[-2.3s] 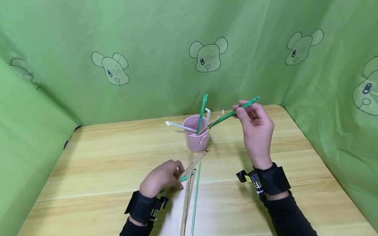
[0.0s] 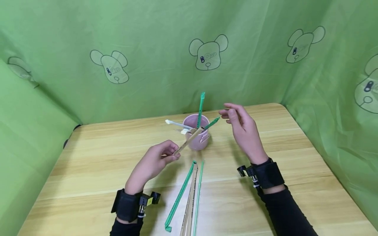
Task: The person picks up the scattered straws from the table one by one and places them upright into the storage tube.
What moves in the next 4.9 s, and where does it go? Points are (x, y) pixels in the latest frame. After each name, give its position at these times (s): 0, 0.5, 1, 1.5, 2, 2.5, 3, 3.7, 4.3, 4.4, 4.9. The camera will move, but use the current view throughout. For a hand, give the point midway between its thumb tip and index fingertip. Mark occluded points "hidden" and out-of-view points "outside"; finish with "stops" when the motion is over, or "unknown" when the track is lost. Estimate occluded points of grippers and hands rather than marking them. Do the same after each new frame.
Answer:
brown paper-wrapped straw: (184, 146) (178, 133) (156, 127) (170, 132) (176, 136) (178, 136) (175, 132) (182, 129) stops
thin light green straw: (198, 198) (198, 198) (198, 198) (198, 198) (198, 198) (198, 198) (207, 201) (198, 169) (220, 182) (222, 175) (225, 141)
left hand: (181, 155) (179, 140) (173, 129) (183, 132) (189, 133) (190, 129) (180, 128) (189, 131) (186, 140) (185, 145) (186, 161)
right hand: (228, 108) (227, 109) (227, 109) (220, 124) (206, 146) (197, 166) (198, 163) (199, 166) (202, 158) (205, 151) (226, 121)

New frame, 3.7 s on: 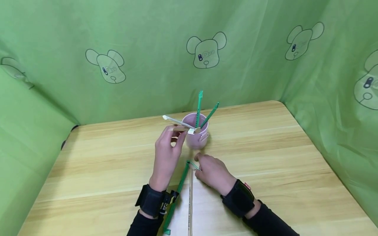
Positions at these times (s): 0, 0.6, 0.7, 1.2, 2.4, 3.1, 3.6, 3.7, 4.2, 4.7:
thin light green straw: (197, 168) (220, 182) (222, 175) (224, 140) (243, 115) (206, 126) (207, 126) (208, 126) stops
bright green wrapped straw: (177, 197) (177, 197) (177, 197) (177, 197) (174, 195) (183, 167) (182, 167) (180, 166) (164, 175) (162, 136)
left hand: (188, 131) (184, 139) (184, 144) (185, 160) (185, 169) (182, 172) (181, 172) (180, 172) (174, 155) (158, 132)
right hand: (198, 165) (201, 158) (204, 150) (224, 120) (257, 112) (215, 125) stops

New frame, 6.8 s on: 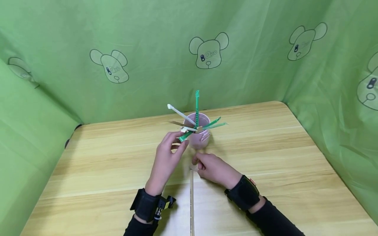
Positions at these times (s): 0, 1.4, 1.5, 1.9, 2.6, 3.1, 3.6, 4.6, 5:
brown paper-wrapped straw: (198, 168) (221, 157) (219, 150) (219, 136) (228, 120) (216, 123) stops
brown paper-wrapped straw: (192, 203) (192, 203) (192, 203) (192, 203) (192, 203) (192, 203) (192, 204) (191, 172) (180, 192)
left hand: (188, 138) (189, 157) (189, 158) (191, 161) (194, 164) (195, 166) (195, 168) (193, 173) (192, 171)
right hand: (199, 166) (209, 133) (210, 131) (221, 125) (243, 118) (225, 122) (216, 126) stops

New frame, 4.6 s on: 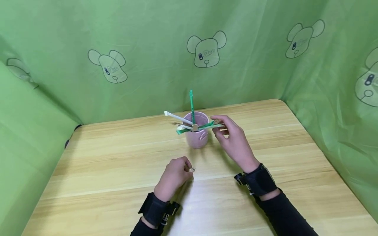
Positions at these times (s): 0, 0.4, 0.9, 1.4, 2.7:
brown paper-wrapped straw: (190, 171) (179, 191) (175, 172) (163, 131) (187, 133)
left hand: (192, 172) (192, 170) (174, 141) (145, 125) (185, 135)

